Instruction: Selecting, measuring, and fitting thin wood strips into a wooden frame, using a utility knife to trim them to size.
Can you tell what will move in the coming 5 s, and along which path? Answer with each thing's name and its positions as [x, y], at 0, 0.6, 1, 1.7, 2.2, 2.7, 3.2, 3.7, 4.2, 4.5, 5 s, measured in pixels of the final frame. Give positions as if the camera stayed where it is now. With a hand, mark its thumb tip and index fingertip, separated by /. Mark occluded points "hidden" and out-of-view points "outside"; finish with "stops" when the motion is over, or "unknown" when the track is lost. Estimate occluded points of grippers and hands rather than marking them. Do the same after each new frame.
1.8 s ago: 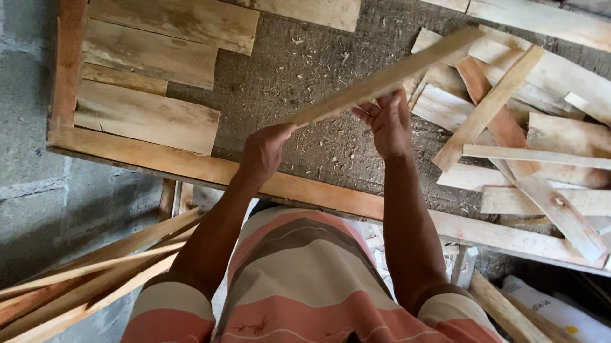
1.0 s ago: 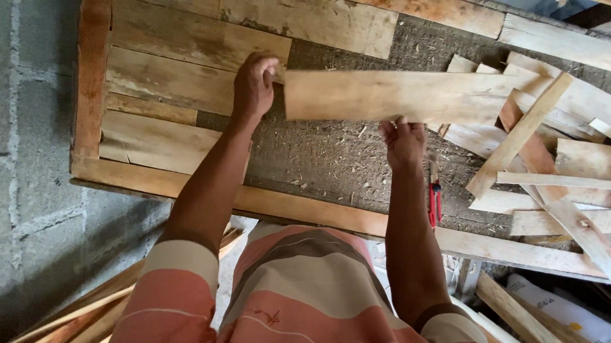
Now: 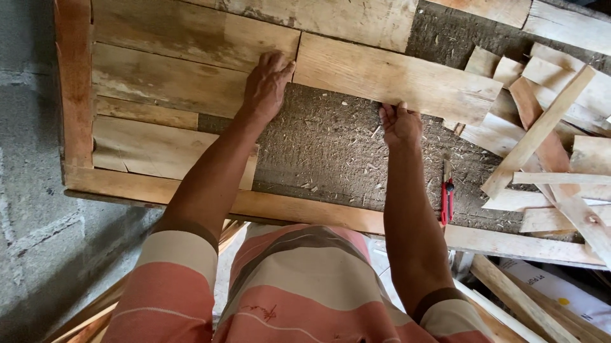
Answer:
long wide pale wood strip: [582, 81] [582, 81] [582, 81] [582, 81] [582, 81] [582, 81] [582, 81] [582, 81] [582, 81] [597, 96] [608, 86]
grey-white wood strip: hidden hidden hidden hidden hidden hidden [485, 58] [485, 58] [485, 58] [485, 58] [521, 31]
left hand: [274, 74]/[292, 62] [289, 70]/[287, 58] [278, 79]/[290, 60] [288, 77]/[292, 44] [279, 85]/[290, 55] [279, 74]/[302, 50] [308, 52]/[295, 41] [298, 58]/[298, 39] [303, 57]/[294, 46] [305, 53]/[294, 38] [286, 64]/[297, 44]
right hand: [405, 103]/[401, 103] [399, 100]/[392, 103] [395, 101]/[391, 107] [369, 102]/[381, 75] [378, 102]/[382, 74] [373, 102]/[381, 70] [437, 116]/[485, 95] [437, 147]/[485, 118] [492, 115]/[492, 94] [481, 92]/[495, 41] [514, 67]/[552, 9]

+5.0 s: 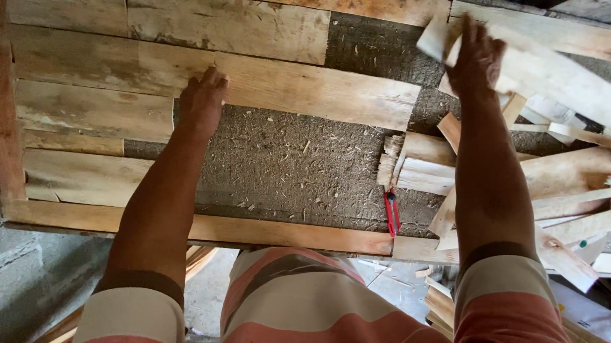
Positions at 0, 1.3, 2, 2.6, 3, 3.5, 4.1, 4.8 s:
grey-white wood strip: [437, 40] [466, 56] stops
left hand: [214, 96]/[223, 75] [221, 91]/[231, 76] [221, 94]/[230, 72] [228, 95]/[229, 70] [217, 96]/[225, 73] [219, 102]/[215, 66] [268, 233]/[263, 222] [275, 242]/[264, 219]
right hand: [447, 73]/[467, 16] [411, 92]/[418, 100] [414, 93]/[421, 100] [426, 102]/[426, 100] [385, 190]/[384, 190] [361, 230]/[362, 225] [336, 257]/[335, 255] [320, 238]/[318, 237]

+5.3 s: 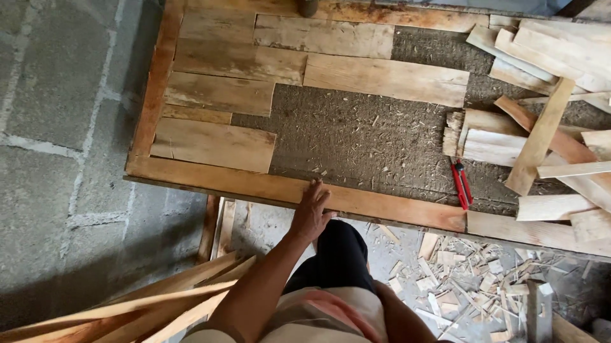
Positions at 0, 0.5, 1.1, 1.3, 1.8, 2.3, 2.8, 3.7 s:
left hand: [334, 214]/[327, 190] [328, 210]/[322, 189] [326, 213]/[321, 192] [324, 213]/[321, 191] [328, 206]/[325, 185] [364, 181]/[350, 170] [484, 170]/[463, 162] [489, 174]/[478, 168]
right hand: [360, 309]/[354, 303] outside/[356, 329] [386, 317]/[373, 299] [382, 324]/[371, 298] [387, 273]/[391, 261] [553, 212]/[576, 201] [554, 194]/[580, 150] outside

